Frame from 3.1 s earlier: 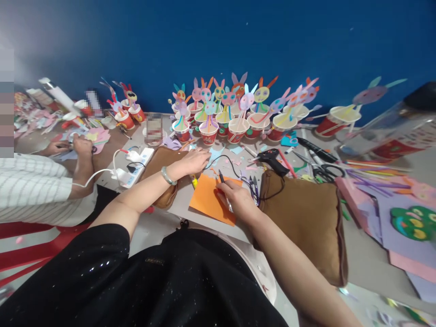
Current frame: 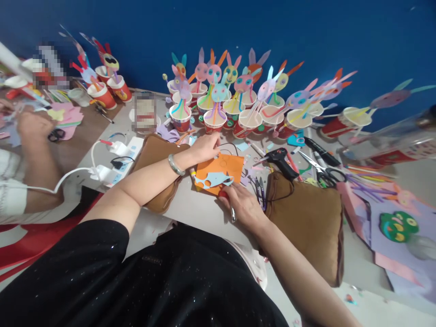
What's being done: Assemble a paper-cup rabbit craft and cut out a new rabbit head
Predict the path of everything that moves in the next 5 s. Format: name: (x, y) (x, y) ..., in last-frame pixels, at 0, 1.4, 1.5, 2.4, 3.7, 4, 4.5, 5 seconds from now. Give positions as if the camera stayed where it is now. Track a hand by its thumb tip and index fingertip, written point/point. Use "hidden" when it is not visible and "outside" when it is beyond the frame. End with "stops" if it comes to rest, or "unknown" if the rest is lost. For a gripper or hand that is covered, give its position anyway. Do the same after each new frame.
black and clear pen: (232, 209) (265, 194) (272, 194) (301, 201) (267, 191) (261, 189) (267, 187) (292, 197)
small red bottle cap: (223, 193) (255, 187) (261, 186) (288, 179) (258, 179) (253, 179) (259, 177) (280, 185)
light blue paper scrap with cut-outs: (215, 179) (217, 175) (216, 174) (220, 179) (233, 189) (233, 186) (236, 180) (224, 215)
left hand: (215, 148)/(219, 146) (208, 186)/(205, 184) (202, 188)/(198, 188) (215, 174)/(218, 177) (238, 189)/(235, 185) (243, 187)/(241, 182) (238, 180)/(238, 182) (223, 208)/(223, 205)
right hand: (220, 196)/(221, 194) (253, 188)/(255, 182) (260, 186)/(261, 181) (295, 178)/(291, 177) (252, 179)/(258, 176) (247, 180)/(253, 177) (252, 179)/(260, 175) (267, 186)/(278, 180)

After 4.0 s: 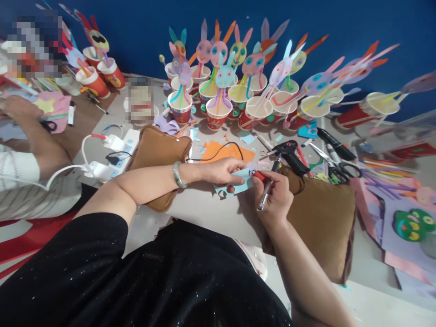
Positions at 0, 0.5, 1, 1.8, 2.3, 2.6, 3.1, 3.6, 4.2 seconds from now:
black and clear pen: (268, 186) (275, 185) (304, 198) (252, 227) (274, 233) (270, 228) (249, 231) (243, 230) (236, 214)
small red bottle cap: (260, 176) (266, 173) (291, 184) (240, 221) (261, 221) (258, 219) (238, 223) (234, 223) (226, 214)
light blue paper scrap with cut-outs: (238, 183) (241, 177) (226, 223) (230, 208) (226, 222) (223, 217) (222, 211) (222, 215) (215, 207)
left hand: (249, 185)/(246, 179) (243, 176)/(243, 179) (226, 206)/(227, 203) (230, 232)/(232, 210) (221, 239)/(223, 217) (221, 240)/(225, 215) (220, 240)/(224, 214) (219, 238)/(221, 216) (214, 234)/(221, 213)
right hand: (253, 177)/(259, 173) (259, 175)/(268, 172) (277, 185)/(289, 178) (237, 222)/(238, 217) (253, 221)/(261, 216) (251, 220)/(256, 212) (236, 227)/(233, 216) (232, 227)/(228, 219) (225, 217)/(220, 210)

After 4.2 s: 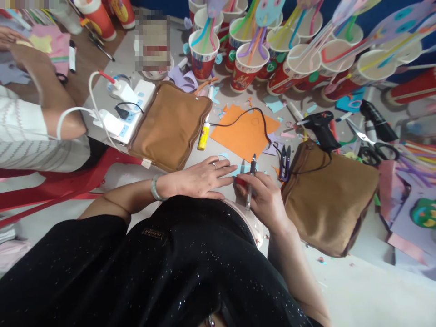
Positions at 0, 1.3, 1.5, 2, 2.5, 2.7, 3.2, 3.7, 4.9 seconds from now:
black and clear pen: (251, 183) (249, 182) (249, 182) (249, 183) (253, 182) (252, 182) (252, 182) (326, 198) (245, 153)
left hand: (225, 199)/(233, 181) (226, 195)/(231, 178) (226, 194)/(230, 177) (223, 190)/(231, 180) (224, 191)/(236, 181) (224, 191)/(237, 182) (222, 193)/(238, 182) (224, 195)/(238, 180) (223, 205)/(236, 180)
right hand: (239, 184)/(235, 177) (235, 184)/(234, 178) (235, 183)/(233, 178) (235, 184)/(234, 180) (241, 185)/(238, 180) (239, 183)/(237, 180) (239, 184)/(237, 179) (310, 181)/(306, 167) (233, 165)/(234, 170)

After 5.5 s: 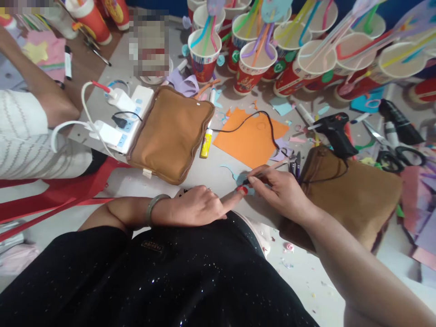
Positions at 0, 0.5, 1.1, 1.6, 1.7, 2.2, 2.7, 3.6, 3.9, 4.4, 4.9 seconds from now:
black and clear pen: (267, 170) (284, 199) (268, 224) (255, 234) (251, 236) (237, 231) (245, 235) (258, 203) (261, 202) (287, 203) (282, 207)
small red bottle cap: (243, 190) (243, 191) (243, 190) (244, 191) (244, 191) (242, 190) (243, 191) (244, 191) (245, 190) (260, 188) (258, 191)
left hand: (223, 214)/(241, 188) (223, 214)/(242, 190) (224, 214)/(243, 189) (219, 206)/(243, 191) (217, 204)/(244, 192) (219, 200)/(242, 189) (218, 204)/(244, 192) (214, 200)/(243, 189) (222, 200)/(231, 195) (227, 203)/(231, 196) (230, 205)/(235, 193)
right hand: (249, 177)/(250, 184) (258, 190)/(255, 193) (250, 206)/(250, 207) (241, 211)/(239, 206) (240, 212)/(235, 205) (239, 210)/(229, 200) (237, 212)/(231, 205) (245, 197)/(244, 187) (244, 193)/(244, 186) (260, 191)/(268, 183) (257, 196)/(261, 186)

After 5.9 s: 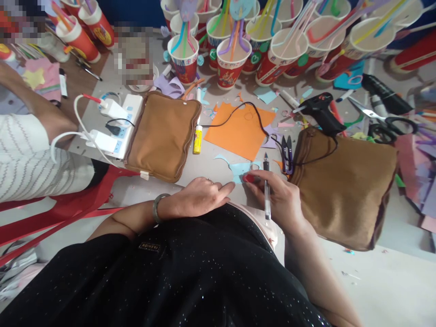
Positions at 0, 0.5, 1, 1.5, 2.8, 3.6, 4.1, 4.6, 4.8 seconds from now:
black and clear pen: (266, 187) (266, 188) (273, 187) (327, 180) (262, 155) (292, 189) (276, 207) (271, 218) (260, 224)
left hand: (227, 198)/(230, 185) (228, 198)/(233, 183) (233, 195)/(248, 178) stops
right hand: (248, 183)/(247, 175) (248, 183)/(246, 176) (260, 184)/(256, 169) (287, 172)/(275, 163) (246, 163)/(257, 173) (261, 178)/(262, 184) (257, 191)/(257, 196) (252, 197)/(250, 197) (246, 198)/(241, 195)

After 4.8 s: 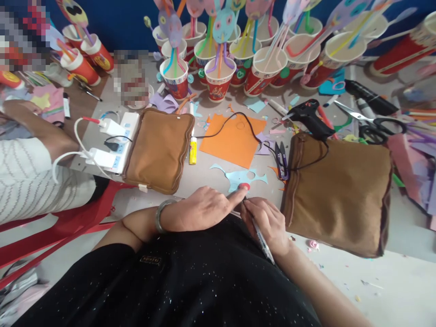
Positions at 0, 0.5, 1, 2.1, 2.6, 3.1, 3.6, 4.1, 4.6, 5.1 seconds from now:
black and clear pen: (259, 233) (242, 228) (253, 234) (267, 218) (270, 219) (259, 222) (286, 215) (349, 214) (384, 155) (355, 140)
small red bottle cap: (244, 186) (244, 186) (244, 186) (243, 185) (233, 179) (246, 212) (272, 204) (336, 198) (378, 143) (355, 128)
left hand: (223, 202)/(245, 186) (222, 201)/(245, 187) (222, 201)/(243, 186) (247, 188)/(240, 184) (238, 184)/(231, 180) (246, 216)/(238, 209) (241, 203)/(229, 204) (235, 203)/(222, 209) (230, 203)/(219, 209) (224, 195)/(220, 195)
right hand: (244, 207)/(237, 204) (241, 202)/(234, 209) (244, 207)/(239, 212) (259, 202)/(254, 193) (256, 206)/(256, 197) (248, 213)/(245, 210) (267, 207)/(267, 203) (321, 199)/(329, 193) (361, 143)/(376, 141) (361, 131)/(357, 124)

